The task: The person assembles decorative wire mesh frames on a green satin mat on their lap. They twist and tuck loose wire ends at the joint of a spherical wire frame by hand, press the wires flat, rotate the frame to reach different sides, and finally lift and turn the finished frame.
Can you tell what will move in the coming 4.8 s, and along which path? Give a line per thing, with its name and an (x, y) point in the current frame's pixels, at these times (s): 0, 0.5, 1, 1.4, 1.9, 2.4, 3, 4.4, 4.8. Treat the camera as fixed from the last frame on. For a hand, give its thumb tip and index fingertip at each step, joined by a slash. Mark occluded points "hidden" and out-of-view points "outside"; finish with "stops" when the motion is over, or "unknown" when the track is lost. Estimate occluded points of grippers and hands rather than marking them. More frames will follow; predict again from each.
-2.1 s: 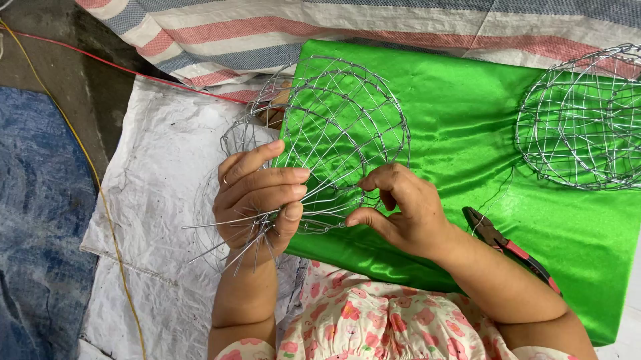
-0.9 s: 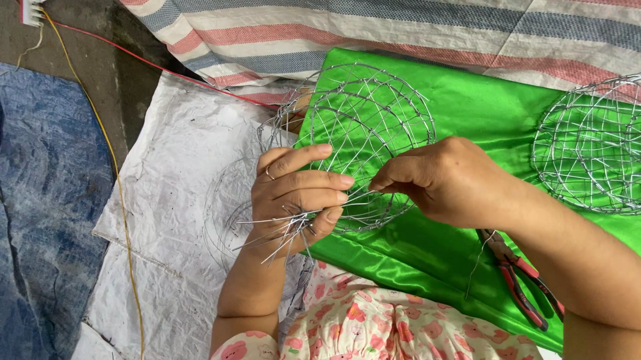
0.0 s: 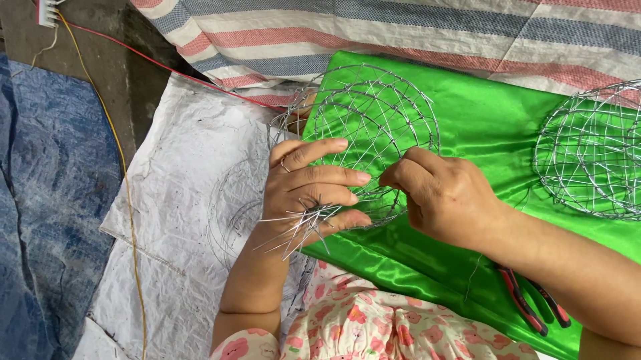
round wire mesh frame with loose splayed wire ends: (359, 150) (361, 151) (357, 155) (354, 155) (355, 154) (358, 151) (345, 152) (338, 137) (340, 138)
left hand: (374, 217)/(353, 202) (358, 212)/(350, 206) (358, 219)/(349, 216) (363, 224)/(353, 221) (347, 202)/(342, 206) (358, 209)/(357, 208) (328, 182)/(326, 188) (321, 140)/(320, 143) (332, 139)/(327, 142)
right hand: (413, 184)/(388, 179) (403, 184)/(403, 176) (400, 193)/(394, 192) (392, 189)/(394, 188) (399, 176)/(406, 167) (365, 182)/(369, 182) (430, 168)/(447, 166) (377, 188)/(384, 170) (362, 188)/(386, 166)

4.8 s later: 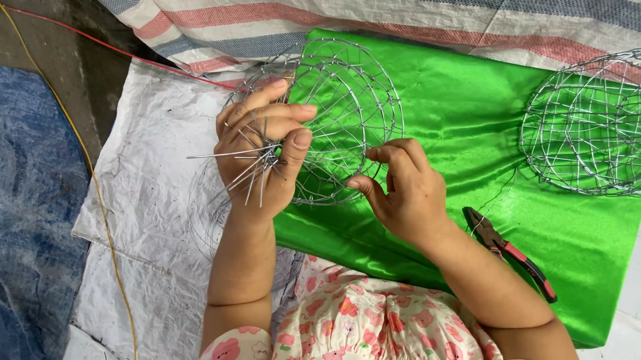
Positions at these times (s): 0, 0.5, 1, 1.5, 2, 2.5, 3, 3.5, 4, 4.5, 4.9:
round wire mesh frame with loose splayed wire ends: (320, 125) (323, 127) (323, 126) (323, 125) (310, 121) (303, 119) (293, 123) (292, 124) (291, 124) (292, 122) (294, 115)
left hand: (312, 127)/(307, 130) (320, 136)/(312, 144) (327, 127)/(320, 130) (339, 124)/(328, 124) (312, 99)/(306, 102) (310, 82)/(302, 82) (289, 71)/(283, 73) (294, 76)/(288, 78) (292, 79)/(284, 79) (294, 71)/(288, 73) (293, 39)/(286, 50)
right hand: (348, 177)/(371, 153) (366, 171)/(380, 165) (349, 162)/(347, 156) (355, 158)/(343, 146) (375, 161)/(373, 154) (328, 178)/(343, 151) (339, 179)/(346, 165) (314, 153)/(304, 143) (312, 150)/(305, 141) (337, 153)/(329, 143) (340, 151)/(345, 145)

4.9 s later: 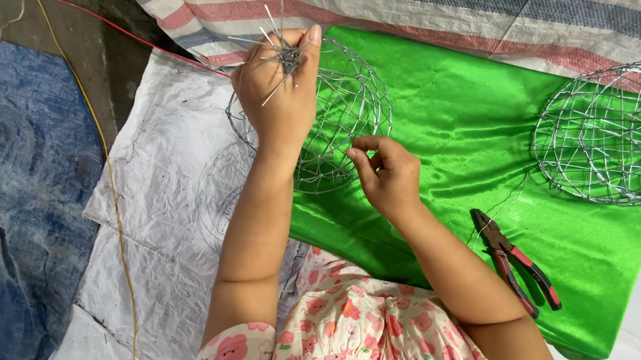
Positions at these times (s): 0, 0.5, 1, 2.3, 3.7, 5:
round wire mesh frame with loose splayed wire ends: (311, 112) (312, 105) (309, 107) (307, 107) (304, 98) (296, 97)
left hand: (317, 36)/(309, 47) (325, 19)/(315, 32) (324, 18)/(312, 31) (322, 20)/(309, 30) (330, 21)/(315, 21) (316, 12)/(313, 18)
right hand: (353, 151)/(358, 146) (353, 143)/(348, 120) (334, 163)/(349, 119) (327, 152)/(347, 106) (320, 140)/(342, 90) (337, 125)/(346, 72)

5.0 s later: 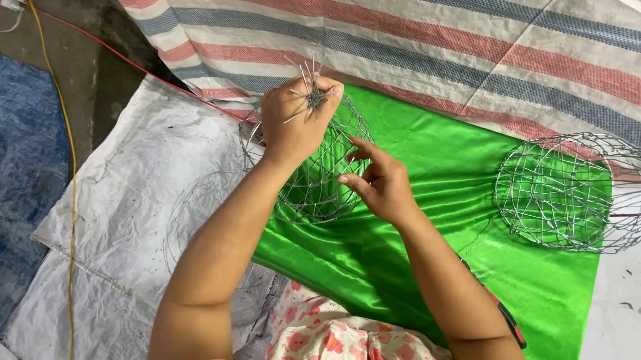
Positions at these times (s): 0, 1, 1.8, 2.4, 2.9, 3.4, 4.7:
round wire mesh frame with loose splayed wire ends: (309, 152) (389, 199) (393, 206) (386, 202) (382, 202) (377, 203) (398, 206)
left hand: (337, 92)/(333, 95) (419, 172)/(421, 172) (440, 201)/(429, 193) (447, 205)/(430, 191) (436, 225)/(435, 189) (435, 205)/(439, 172) (411, 201)/(412, 186)
right hand: (339, 179)/(352, 136) (386, 248)/(397, 223) (413, 216)/(422, 210) (424, 196)/(417, 203) (417, 199)/(419, 195) (419, 204)/(419, 205) (430, 226)/(435, 191)

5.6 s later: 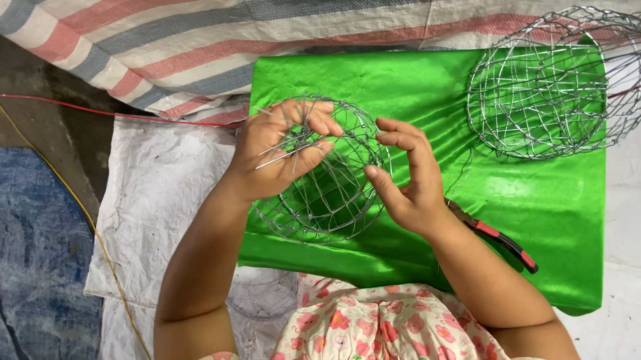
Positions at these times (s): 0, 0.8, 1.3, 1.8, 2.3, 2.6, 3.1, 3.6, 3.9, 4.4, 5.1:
round wire mesh frame with loose splayed wire ends: (319, 167) (284, 177) (284, 178) (291, 173) (294, 173) (279, 165) (285, 165) (277, 185) (288, 157) (285, 135) (331, 169)
left hand: (326, 148)/(321, 134) (326, 201)/(274, 63) (326, 168)/(321, 131) (329, 155)/(318, 134) (332, 151)/(325, 139) (298, 132)/(296, 125) (233, 198)/(230, 182) (199, 215)/(205, 200) (178, 94)/(175, 74) (303, 70)/(302, 66) (437, 226)/(433, 216)
right hand: (369, 171)/(380, 138) (311, 167)/(319, 104) (321, 159)/(304, 112) (341, 148)/(343, 133) (330, 148)/(332, 136) (401, 130)/(394, 114) (368, 196)/(398, 133) (363, 224)/(385, 161) (426, 174)/(434, 117) (379, 130)/(381, 84) (534, 87)/(513, 50)

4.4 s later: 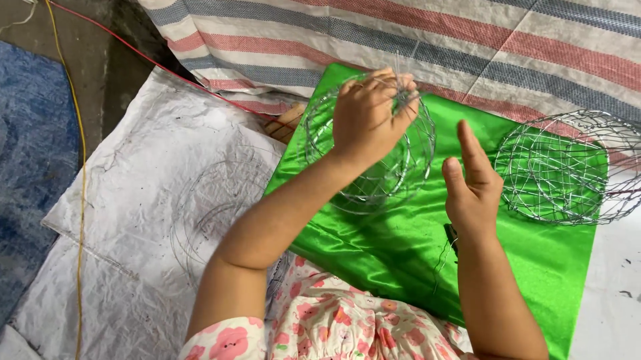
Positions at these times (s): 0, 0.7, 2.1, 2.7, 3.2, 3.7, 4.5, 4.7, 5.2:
round wire mesh frame with loose splayed wire ends: (371, 140) (414, 177) (443, 178) (435, 184) (435, 185) (443, 190) (435, 175) (436, 176) (429, 175)
left hand: (414, 94)/(409, 92) (516, 237)/(510, 230) (549, 269)/(557, 258) (534, 283)/(534, 267) (532, 284)/(525, 281) (535, 291)/(530, 278) (476, 281)/(487, 279) (465, 284)/(476, 284) (456, 277)/(461, 281)
right hand: (447, 162)/(463, 127) (609, 155)/(595, 128) (449, 210)/(430, 169) (490, 189)/(474, 167) (449, 216)/(446, 192) (500, 170)/(486, 162) (484, 195)/(445, 174) (499, 188)/(442, 187) (540, 184)/(449, 175)

